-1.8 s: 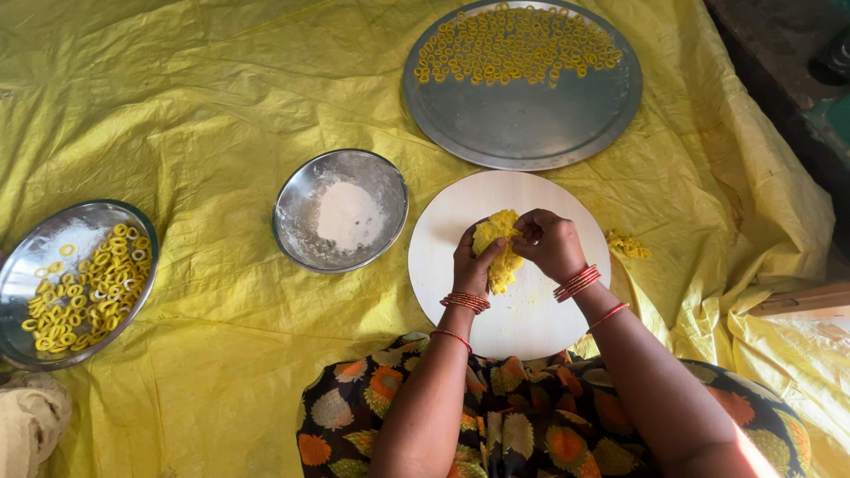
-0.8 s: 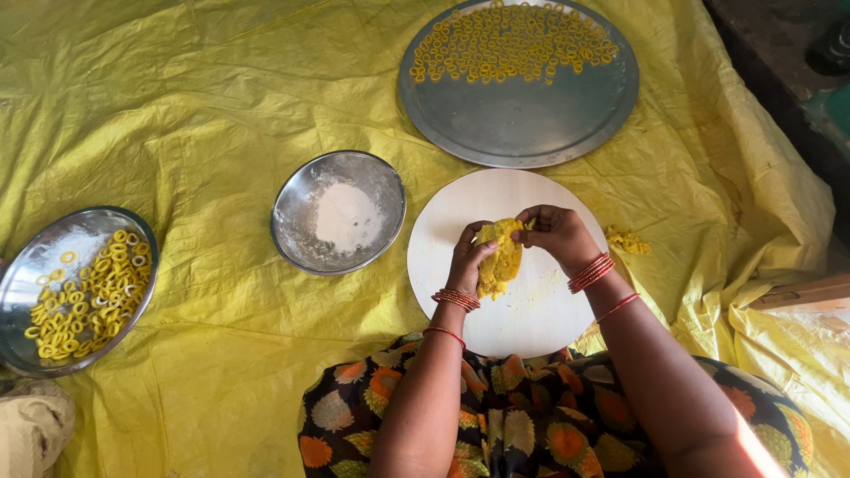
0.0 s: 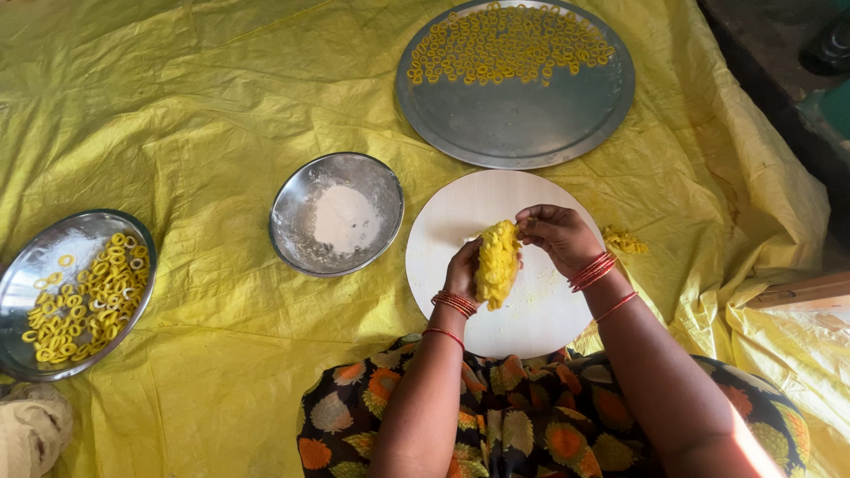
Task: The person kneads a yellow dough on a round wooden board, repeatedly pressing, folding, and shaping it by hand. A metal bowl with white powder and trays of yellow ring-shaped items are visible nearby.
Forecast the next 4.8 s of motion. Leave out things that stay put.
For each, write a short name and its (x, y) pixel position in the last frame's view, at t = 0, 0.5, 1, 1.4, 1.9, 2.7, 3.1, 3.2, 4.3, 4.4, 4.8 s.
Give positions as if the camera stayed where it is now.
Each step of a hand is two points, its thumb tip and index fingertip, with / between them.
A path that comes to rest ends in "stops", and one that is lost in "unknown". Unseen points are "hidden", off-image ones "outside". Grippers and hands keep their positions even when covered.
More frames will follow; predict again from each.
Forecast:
large yellow dough lump: (497, 263) (489, 257) (483, 257) (485, 254) (497, 253) (517, 263) (515, 256) (514, 257) (506, 256) stops
small clump of yellow dough bits: (530, 217) (524, 226) (519, 235) (514, 235) (529, 232) (544, 259) (550, 251) (549, 253) (542, 235) (534, 244) (534, 252)
left hand: (478, 236)/(508, 232) (473, 232)/(501, 230) (461, 240)/(494, 228) (470, 237)/(488, 221) (499, 253)/(492, 222) (515, 271)/(506, 229) (527, 276)/(502, 218) (525, 275)/(504, 217) (488, 239)/(488, 226) (480, 236)/(481, 223) (499, 241)/(482, 220)
right hand: (525, 224)/(519, 218) (512, 232)/(510, 229) (523, 221)/(517, 219) (521, 227)/(512, 224) (507, 239)/(510, 233) (543, 246)/(536, 245) (529, 264)/(534, 244) (529, 265)/(533, 245) (545, 240)/(544, 232) (544, 246)/(544, 234) (520, 257)/(523, 247)

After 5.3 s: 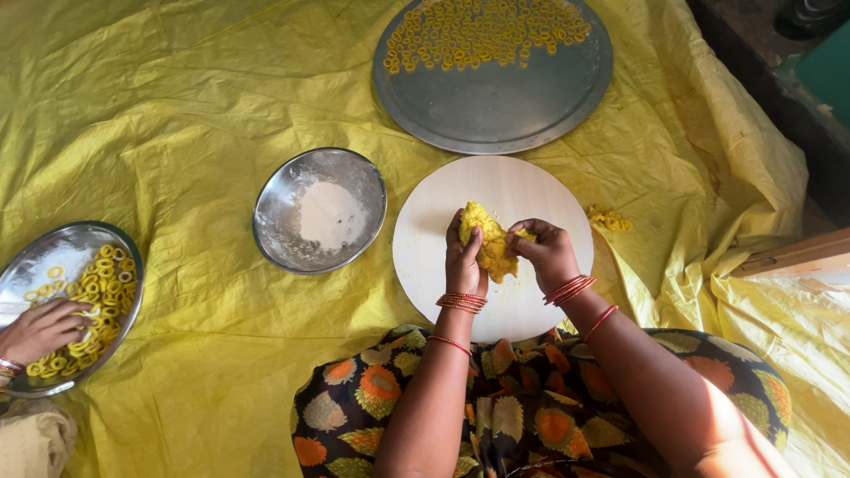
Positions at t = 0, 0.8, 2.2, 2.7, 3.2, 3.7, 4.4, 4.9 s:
small clump of yellow dough bits: (523, 236) (530, 240) (535, 240) (539, 244) (539, 235) (528, 244) (536, 238) (526, 246)
left hand: (476, 229)/(465, 210) (491, 240)/(464, 208) (483, 263)/(485, 217) (453, 252)/(483, 214) (462, 246)/(486, 225) (498, 254)/(498, 231) (482, 253)/(490, 227) (506, 254)/(485, 208)
right hand: (511, 238)/(510, 233) (507, 249)/(509, 244) (512, 245)/(510, 242) (534, 227)/(534, 226) (518, 241)/(512, 237) (510, 251)/(505, 239) (524, 233)/(518, 233) (522, 232)/(514, 231)

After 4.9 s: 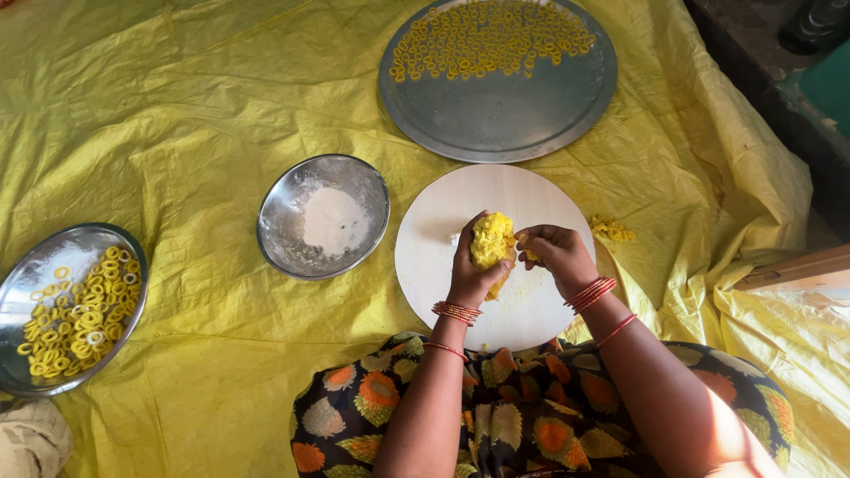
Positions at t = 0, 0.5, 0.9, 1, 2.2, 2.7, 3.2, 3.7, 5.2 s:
large yellow dough lump: (493, 247) (501, 251) (486, 252) (477, 250) (502, 258) (499, 259) (500, 258) (501, 255) (503, 273)
small clump of yellow dough bits: (530, 254) (538, 244) (546, 239) (562, 235) (537, 243) (544, 245) (546, 247) (541, 248) hidden
left hand: (510, 261)/(489, 215) (514, 269)/(500, 221) (480, 256)/(484, 227) (476, 252)/(470, 221) (499, 272)/(493, 222) (494, 275)/(492, 223) (498, 275)/(490, 221) (500, 273)/(491, 224) (480, 284)/(505, 235)
right hand: (527, 239)/(519, 238) (521, 247)/(521, 243) (549, 226)/(546, 226) (560, 225)/(560, 228) (518, 247)/(517, 242) (530, 238)/(531, 233) (542, 232)/(538, 232) (515, 248)/(516, 249) (529, 247)/(522, 241)

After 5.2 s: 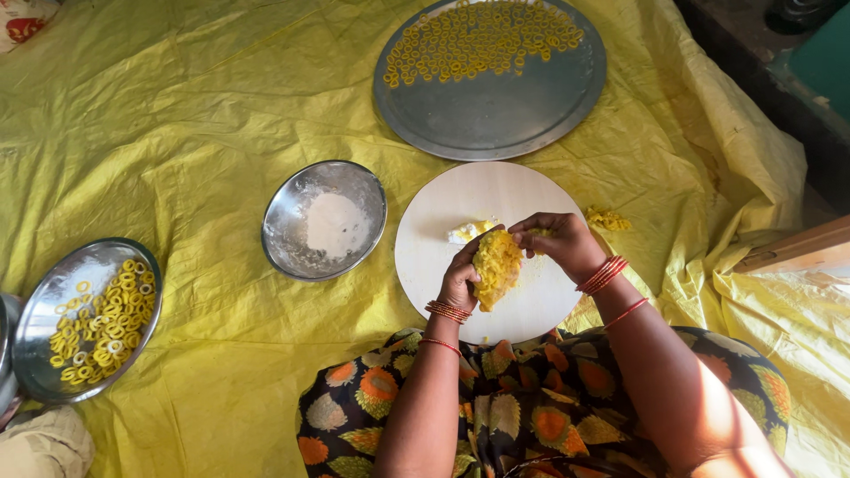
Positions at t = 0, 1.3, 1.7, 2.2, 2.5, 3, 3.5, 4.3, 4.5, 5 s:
large yellow dough lump: (497, 266) (502, 262) (477, 241) (478, 247) (478, 247) (478, 247) (484, 238) (482, 243) (489, 250) (474, 245)
small clump of yellow dough bits: hidden (545, 245) (529, 247) (527, 257) (534, 262) (537, 266) (515, 274) (524, 256) (526, 251) (533, 238)
left hand: (474, 276)/(498, 229) (489, 273)/(502, 230) (481, 260)/(464, 224) (485, 309)/(482, 307) (478, 310)/(477, 309) (460, 293)/(461, 295) (499, 261)/(491, 259) (493, 267)/(462, 231) (500, 258)/(475, 233) (448, 234)/(472, 222)
right hand: (519, 238)/(513, 234) (538, 221)/(536, 223) (524, 239)/(522, 234) (520, 242)/(514, 247) (520, 249)/(514, 248) (524, 254)/(519, 252) (501, 257)/(498, 261) (584, 187)/(581, 224) (586, 182)/(579, 220) (512, 242)/(508, 240)

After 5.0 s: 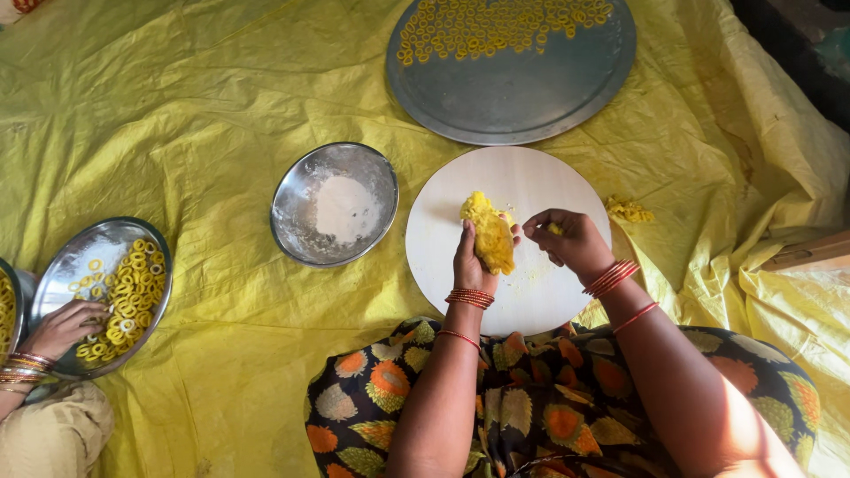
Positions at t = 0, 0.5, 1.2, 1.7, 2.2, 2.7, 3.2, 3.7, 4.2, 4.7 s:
small clump of yellow dough bits: (552, 228) (536, 243) (539, 231) (549, 230) (539, 240) (547, 234) (549, 229) (529, 243) (536, 244) (544, 234)
left hand: (464, 222)/(489, 209) (473, 226)/(482, 211) (497, 232)/(494, 213) (493, 232)/(492, 209) (502, 235)/(499, 210) (493, 232)/(495, 215) (477, 227)/(486, 210) (481, 225)/(484, 212) (488, 226)/(482, 213) (479, 225)/(490, 213)
right hand: (530, 232)/(527, 229) (508, 249)/(517, 223) (522, 242)/(522, 233) (526, 232)/(520, 227) (524, 246)/(527, 234) (522, 238)/(528, 231) (532, 234)/(527, 228) (512, 249)/(520, 231) (515, 251)/(515, 234) (521, 241)/(524, 232)

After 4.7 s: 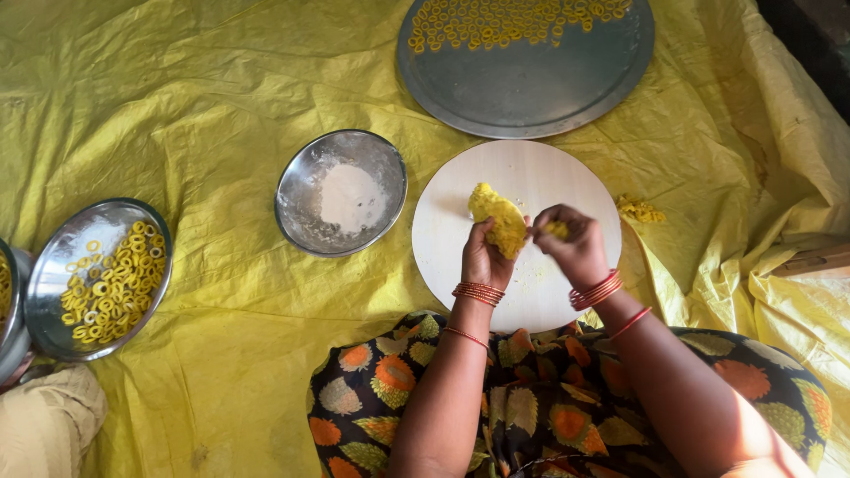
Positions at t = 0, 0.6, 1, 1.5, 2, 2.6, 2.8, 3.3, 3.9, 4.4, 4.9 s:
large yellow dough lump: (498, 219) (493, 217) (484, 219) (496, 219) (490, 220) (499, 221) (501, 221) (502, 215) (467, 223) (509, 244) (511, 244)
small clump of yellow dough bits: (556, 230) (542, 242) (556, 241) (539, 249) (561, 232) (561, 231) (561, 231) (591, 215) (629, 194) hidden hidden
left hand: (489, 218)/(500, 206) (474, 221)/(502, 203) (461, 224)/(496, 202) (478, 230)/(510, 205) (475, 219)/(493, 203) (499, 226)/(492, 214) (493, 224)/(501, 214) (504, 227)/(496, 216) (488, 226)/(460, 213) (500, 246)/(514, 225) (522, 265)/(513, 218)
right hand: (533, 235)/(536, 227) (524, 242)/(520, 241) (536, 236)/(526, 229) (520, 253)/(526, 240) (541, 238)/(545, 229) (528, 242)/(528, 236) (539, 234)/(539, 228) (509, 269)/(502, 253) (641, 165)/(632, 166) (719, 122)/(709, 156) (636, 205)/(636, 190)

